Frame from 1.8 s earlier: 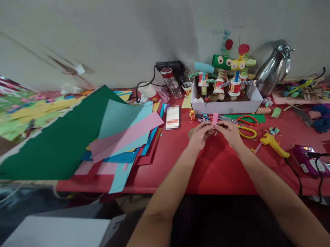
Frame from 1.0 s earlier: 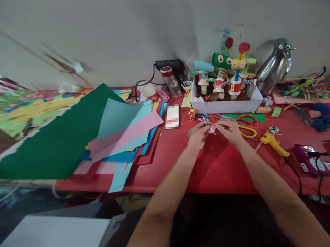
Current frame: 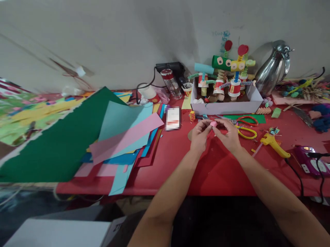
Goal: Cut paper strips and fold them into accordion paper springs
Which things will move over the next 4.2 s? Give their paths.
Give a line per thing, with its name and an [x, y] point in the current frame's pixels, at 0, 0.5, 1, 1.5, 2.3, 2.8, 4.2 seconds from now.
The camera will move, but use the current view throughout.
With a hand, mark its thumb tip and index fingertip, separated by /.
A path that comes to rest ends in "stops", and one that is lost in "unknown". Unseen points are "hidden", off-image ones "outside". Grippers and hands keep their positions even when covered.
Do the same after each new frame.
pink accordion paper spring: [213, 124] [216, 126] [214, 128] [214, 130] [215, 126] [211, 123] [198, 113]
yellow-handled scissors: [242, 130] [242, 130] [242, 130] [242, 130] [242, 130] [234, 125] [226, 132]
left hand: [214, 125]/[211, 122] [217, 128]/[213, 124] [216, 127]/[210, 125] [216, 126]/[214, 128] [215, 129]/[213, 123] [211, 125]/[208, 122] [199, 116]/[195, 118]
right hand: [213, 128]/[212, 123] [217, 126]/[214, 126] [214, 129]/[212, 127] [219, 129]/[212, 129] [215, 128]/[213, 122] [238, 126]/[233, 120] [223, 135]/[225, 120]

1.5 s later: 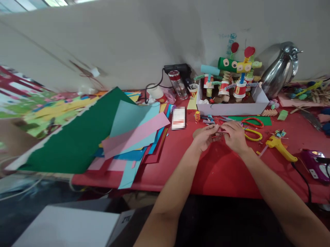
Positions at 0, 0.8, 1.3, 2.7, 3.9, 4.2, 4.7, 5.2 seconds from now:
pink accordion paper spring: [219, 130] [220, 126] [216, 123] [203, 114] [210, 117] [210, 118] [218, 122] [218, 129]
yellow-handled scissors: [247, 132] [247, 132] [239, 126] [230, 133] [231, 138] [235, 131] [239, 127] [232, 123]
left hand: [221, 126]/[218, 129] [220, 129]/[218, 124] [216, 126]/[213, 122] [205, 117]/[200, 118] [211, 121]/[207, 119] [210, 120]/[207, 118] [216, 125]/[218, 116] [213, 121]/[221, 118]
right hand: [223, 130]/[217, 130] [220, 128]/[217, 123] [243, 127]/[238, 121] [228, 136]/[230, 121] [228, 140]/[225, 130] [233, 133]/[233, 126] [234, 128]/[230, 119] [224, 129]/[223, 120]

